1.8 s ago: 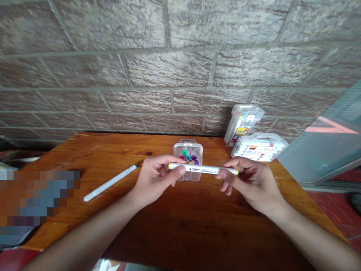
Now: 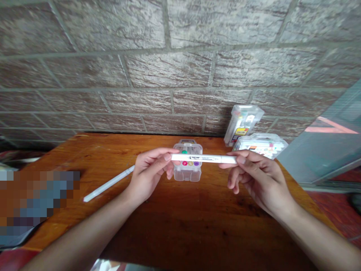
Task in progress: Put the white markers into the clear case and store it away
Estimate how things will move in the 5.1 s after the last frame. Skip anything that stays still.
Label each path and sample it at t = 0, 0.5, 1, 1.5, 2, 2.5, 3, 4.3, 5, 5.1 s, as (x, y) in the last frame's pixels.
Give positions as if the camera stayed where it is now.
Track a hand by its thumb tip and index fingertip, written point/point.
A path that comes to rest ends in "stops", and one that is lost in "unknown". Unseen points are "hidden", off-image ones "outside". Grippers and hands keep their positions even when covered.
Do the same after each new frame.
white marker with yellow ends: (204, 158) (203, 157) (203, 157) (203, 157) (203, 158) (203, 161) (200, 162) (207, 175) (222, 193) (222, 193)
left hand: (172, 156)/(178, 151) (172, 155)/(178, 149) (171, 155)/(177, 149) (170, 153)/(178, 149) (172, 154)/(178, 149) (176, 162)/(179, 155) (178, 164)/(180, 155) (207, 181)/(215, 168) (225, 199)/(224, 186) (222, 197)/(222, 186)
right hand: (238, 158)/(230, 157) (238, 156)/(229, 155) (240, 157)/(228, 155) (241, 155)/(229, 154) (233, 159)/(226, 161) (227, 164)/(224, 161) (218, 172)/(218, 165) (206, 191)/(206, 189) (210, 191)/(211, 187) (210, 191)/(211, 187)

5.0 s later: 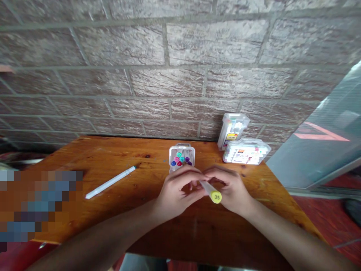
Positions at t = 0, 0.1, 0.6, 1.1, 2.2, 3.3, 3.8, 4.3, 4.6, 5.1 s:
white marker with yellow ends: (209, 189) (209, 189) (209, 194) (207, 195) stops

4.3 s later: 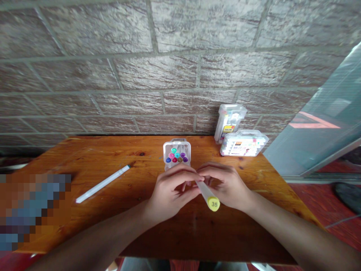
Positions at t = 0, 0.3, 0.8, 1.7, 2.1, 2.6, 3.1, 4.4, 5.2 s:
white marker with yellow ends: (206, 193) (207, 193) (207, 193) (207, 193) (207, 193) (208, 193) (208, 193) (192, 162) (205, 192)
left hand: (203, 189)/(204, 182) (203, 190)/(205, 182) (202, 190)/(204, 182) (203, 189)/(205, 183) (203, 190)/(205, 183) (204, 190)/(205, 183) (204, 190)/(205, 183) (185, 166)/(182, 160) (205, 190)/(201, 193)
right hand: (197, 186)/(196, 183) (198, 186)/(197, 183) (197, 186)/(196, 183) (197, 187)/(196, 183) (197, 188)/(197, 184) (197, 188)/(196, 185) (197, 188)/(196, 184) (210, 167)/(209, 158) (201, 204)/(205, 194)

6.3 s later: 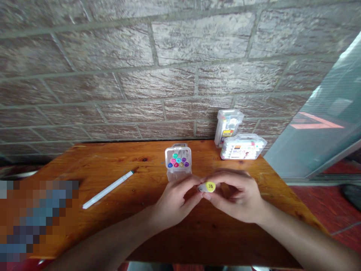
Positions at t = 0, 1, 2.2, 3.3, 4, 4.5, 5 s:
white marker with yellow ends: (206, 187) (207, 196) (202, 171) (199, 165) (192, 174) (217, 170) (188, 160)
left hand: (203, 193)/(206, 191) (203, 192)/(208, 194) (192, 183)/(194, 175) (174, 162)/(180, 163) (161, 158)/(168, 157) (146, 146)/(154, 143) (154, 148)/(162, 146)
right hand: (205, 194)/(204, 188) (204, 200)/(202, 193) (216, 163)/(214, 159) (218, 169)/(217, 163) (213, 185)/(206, 178) (231, 182)/(234, 175) (194, 169)/(189, 163)

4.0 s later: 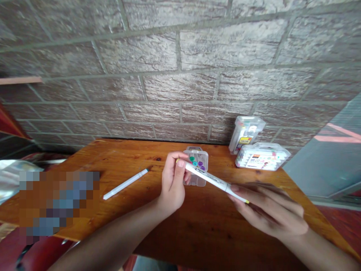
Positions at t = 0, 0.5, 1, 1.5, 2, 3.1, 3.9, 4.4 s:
white marker with yellow ends: (212, 179) (237, 178) (208, 165) (198, 161) stops
white marker with green end: (126, 184) (126, 184) (126, 184) (126, 184) (126, 184) (126, 184) (126, 184) (146, 178)
left hand: (182, 160)/(187, 160) (166, 147)/(172, 144) (172, 150)/(179, 148) (173, 150)/(179, 148) (174, 150)/(180, 149) (175, 151)/(181, 149) (166, 160)/(170, 158) (151, 176)/(154, 174)
right hand: (233, 194)/(232, 186) (253, 193)/(257, 186) (214, 175)/(212, 168) (199, 168)/(198, 161) (198, 164)/(197, 160) (198, 163)/(197, 159) (194, 196)/(196, 202) (200, 189)/(201, 196)

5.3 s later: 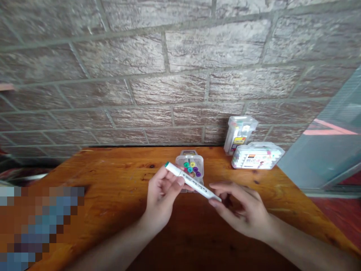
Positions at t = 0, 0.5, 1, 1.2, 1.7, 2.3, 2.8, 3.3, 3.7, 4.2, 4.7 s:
white marker with green end: (193, 183) (198, 197) (211, 181) (206, 180) (207, 180) (204, 181) (203, 179) (204, 182) stops
left hand: (183, 177)/(184, 173) (200, 187)/(210, 190) (195, 183)/(196, 179) (191, 181)/(193, 177) (195, 186)/(194, 178) (192, 183)/(193, 178) (188, 179)/(191, 174) (191, 180)/(193, 178) (189, 179)/(192, 178) (195, 185)/(193, 180) (194, 184)/(193, 181)
right hand: (214, 201)/(211, 188) (216, 203)/(211, 176) (229, 179)/(226, 174) (224, 183)/(220, 176) (222, 185)/(218, 176) (220, 183)/(217, 174) (224, 182)/(217, 173) (219, 184)/(218, 178) (222, 180)/(218, 177) (216, 189)/(217, 179) (218, 185)/(219, 181)

